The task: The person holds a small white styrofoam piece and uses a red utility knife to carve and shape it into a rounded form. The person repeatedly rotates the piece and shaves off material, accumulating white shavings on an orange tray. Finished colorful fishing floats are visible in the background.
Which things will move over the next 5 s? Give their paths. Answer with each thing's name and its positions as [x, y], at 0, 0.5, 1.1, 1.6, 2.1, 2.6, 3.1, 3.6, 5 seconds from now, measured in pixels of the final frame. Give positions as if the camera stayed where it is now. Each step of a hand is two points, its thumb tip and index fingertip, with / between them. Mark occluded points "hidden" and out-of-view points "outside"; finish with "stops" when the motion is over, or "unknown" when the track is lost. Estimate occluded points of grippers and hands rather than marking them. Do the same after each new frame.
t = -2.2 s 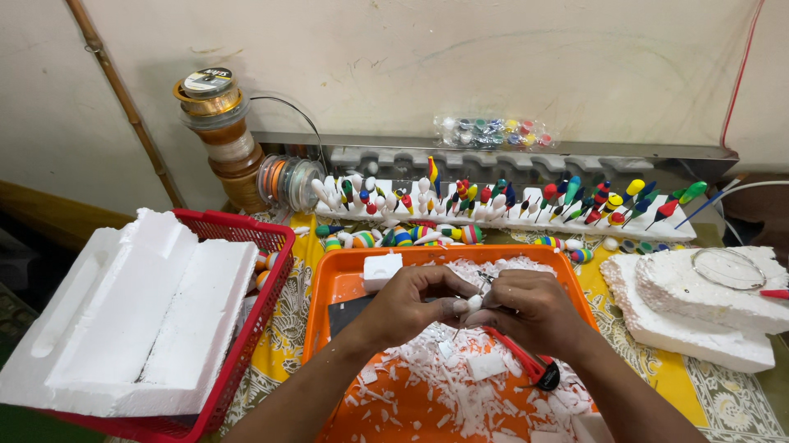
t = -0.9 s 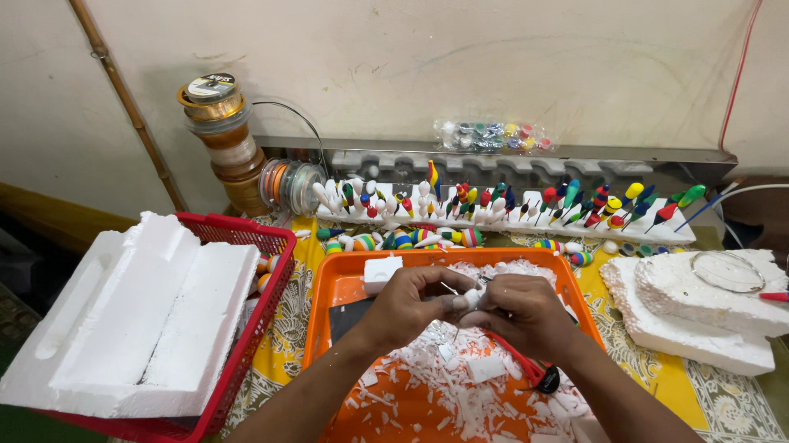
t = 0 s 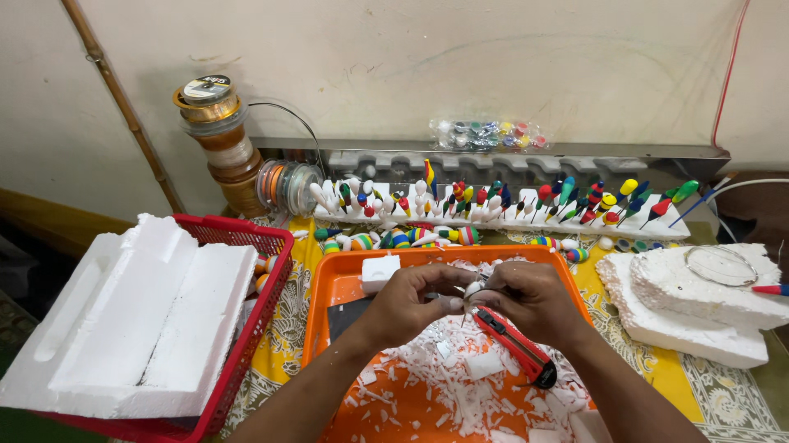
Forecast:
small piece of sandpaper: [482, 289] [479, 284] [479, 288] [482, 282] [496, 268] [481, 288] [479, 292] [484, 287] [492, 272]
left hand: [462, 302]/[473, 278] [471, 307]/[471, 282] [467, 303]/[467, 278] [465, 296]/[465, 271] [466, 299]/[465, 276] [480, 308]/[477, 283] [479, 310]/[473, 296] [478, 306]/[479, 278] [472, 311]/[474, 280]
right hand: [471, 292]/[491, 301] [481, 278]/[497, 293] [476, 287]/[493, 303] [486, 280]/[500, 296] [500, 268]/[515, 287] [471, 295]/[492, 305] [467, 304]/[493, 310] [468, 301]/[492, 310] [494, 269]/[504, 282]

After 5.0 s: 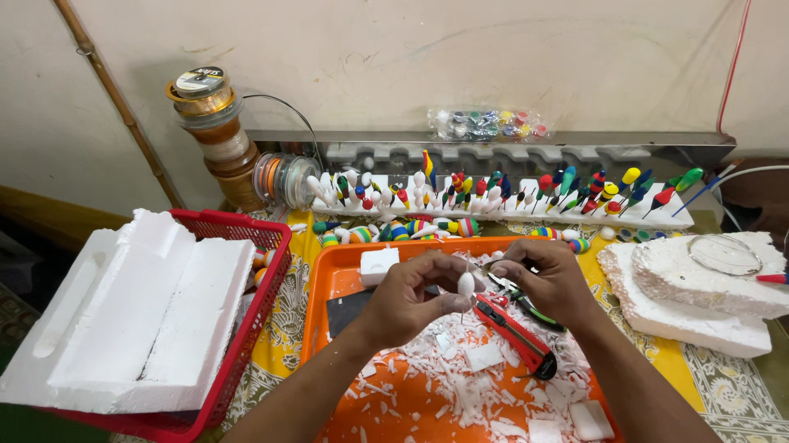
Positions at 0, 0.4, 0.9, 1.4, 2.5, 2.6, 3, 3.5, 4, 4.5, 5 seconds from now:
white styrofoam float on a thin stick: [466, 285] [458, 276] [460, 286] [464, 296] [449, 275] [453, 277] [459, 283] stops
small piece of sandpaper: [491, 265] [469, 293] [472, 294] [475, 290] hidden hidden hidden [471, 281] [478, 279] [470, 281] [471, 282]
left hand: [470, 304]/[472, 272] [454, 284]/[461, 265] [458, 283]/[461, 275] [466, 292]/[471, 286] [447, 267]/[454, 258] [449, 270]/[457, 261] [454, 283]/[464, 276] [453, 293]/[466, 279] stops
right hand: [493, 261]/[503, 274] [477, 284]/[490, 292] [462, 303]/[472, 305] [474, 287]/[483, 298] [463, 282]/[462, 286] [460, 287]/[462, 288] [462, 291]/[473, 296] [467, 284]/[476, 290] [478, 278]/[489, 284] [466, 286]/[478, 291] [470, 281]/[478, 291]

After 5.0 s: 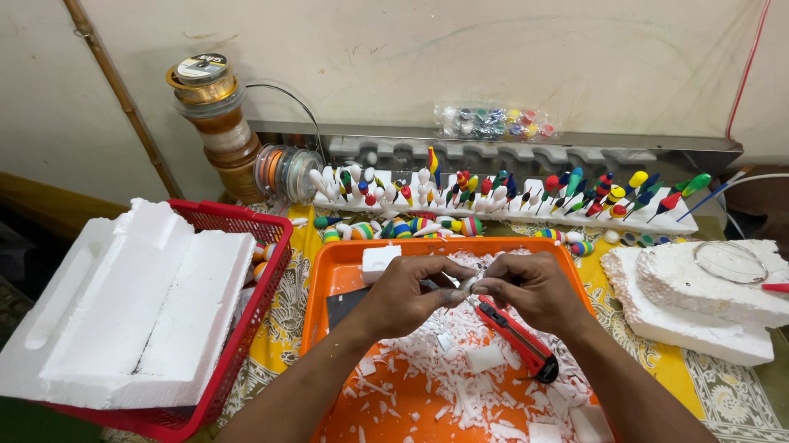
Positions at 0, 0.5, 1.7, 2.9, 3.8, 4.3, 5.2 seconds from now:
small piece of sandpaper: [476, 282] [477, 282] [480, 280] [483, 283] [483, 279] [486, 271] [487, 270]
right hand: [475, 281]/[483, 291] [474, 282]/[481, 293] [481, 282]/[489, 291] [478, 293]/[492, 299] [482, 278]/[497, 285] [486, 269]/[500, 282] [488, 273]/[502, 284]

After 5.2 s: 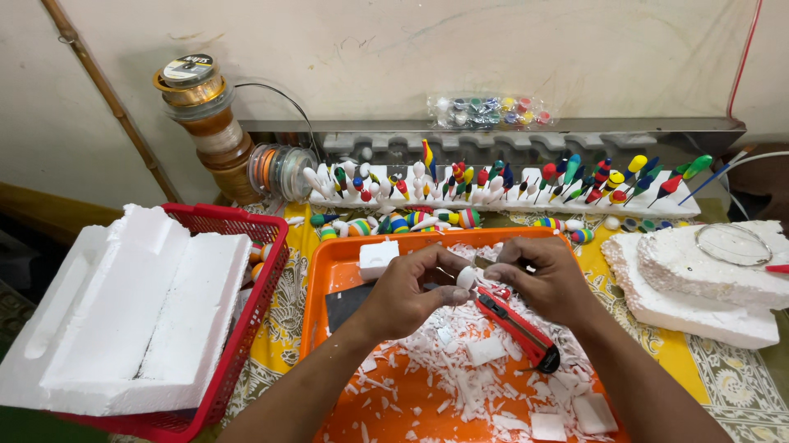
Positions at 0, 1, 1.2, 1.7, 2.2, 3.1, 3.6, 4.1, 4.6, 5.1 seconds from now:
white styrofoam float on a thin stick: [466, 278] [468, 282] [468, 282] [466, 277] [471, 285] [466, 278] [462, 288] [457, 287] [459, 293] [455, 295]
small piece of sandpaper: [483, 263] [479, 272] [478, 273] [476, 283] [481, 278] [473, 284] [470, 287] stops
left hand: [467, 294]/[469, 272] [468, 292]/[471, 276] [468, 292]/[470, 275] [464, 287]/[471, 269] [468, 296]/[481, 280] [461, 281]/[472, 266] stops
right hand: [484, 267]/[499, 277] [474, 275]/[491, 285] [471, 277]/[486, 287] [476, 280]/[491, 289] [476, 273]/[491, 282] [455, 297]/[477, 299] [464, 290]/[481, 292] [460, 299]/[480, 301] [461, 297]/[477, 296] [464, 286]/[483, 288]

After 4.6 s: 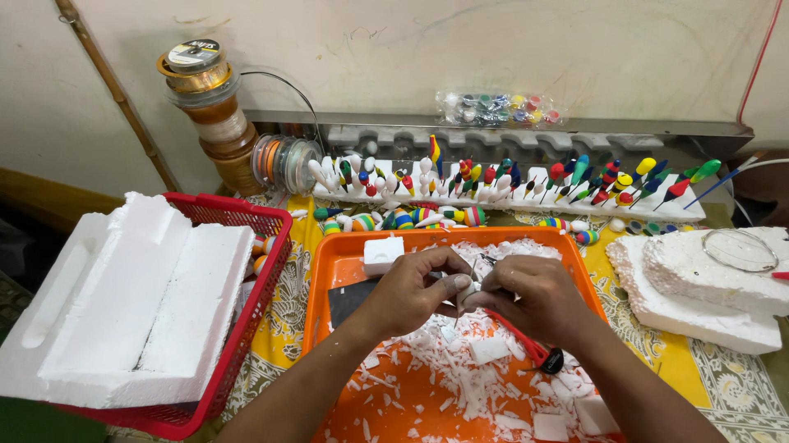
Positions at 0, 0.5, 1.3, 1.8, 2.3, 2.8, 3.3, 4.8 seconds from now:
right hand: [469, 296]/[485, 295] [473, 285]/[492, 287] [471, 281]/[491, 287] [469, 285]/[489, 291] [467, 293]/[485, 297] [466, 296]/[485, 300] [465, 301]/[486, 296] [481, 287]/[505, 290]

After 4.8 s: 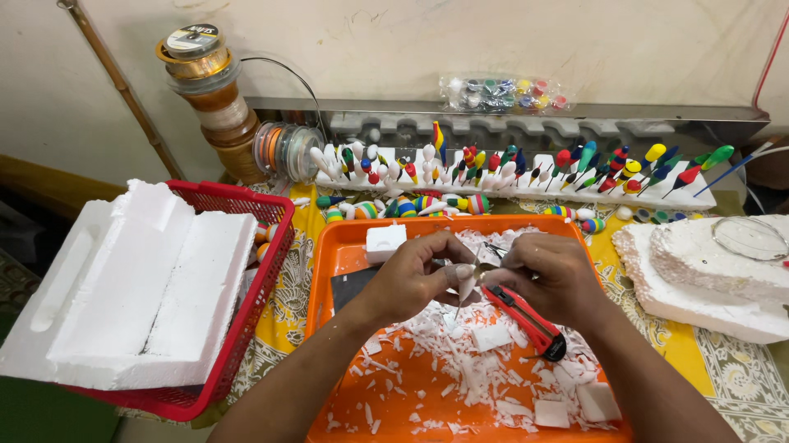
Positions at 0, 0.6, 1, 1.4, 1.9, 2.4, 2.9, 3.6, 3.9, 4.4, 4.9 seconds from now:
white styrofoam float on a thin stick: [467, 284] [470, 285] [473, 274] [472, 280] [473, 280] [473, 280] [473, 279] [471, 279] [446, 231] [461, 229] [465, 231]
small piece of sandpaper: [485, 269] [481, 278] [484, 276] [485, 276] [484, 277] [484, 280] [483, 286] [497, 255] hidden hidden hidden
left hand: [468, 270]/[476, 265] [472, 274]/[476, 272] [465, 268]/[473, 263] [468, 274]/[477, 265] [468, 276]/[478, 265] [470, 277]/[478, 267] [470, 275]/[478, 267] [471, 273]/[477, 262] [438, 228]/[439, 217] [443, 224]/[447, 220] [438, 228]/[438, 231]
right hand: [483, 276]/[508, 278] [472, 283]/[496, 282] [470, 288]/[491, 286] [480, 278]/[501, 278] [471, 286]/[491, 287] [463, 296]/[487, 293] [470, 294]/[495, 294] [500, 248]/[517, 262] [488, 248]/[518, 261] [494, 228]/[487, 253] [495, 232]/[487, 243]

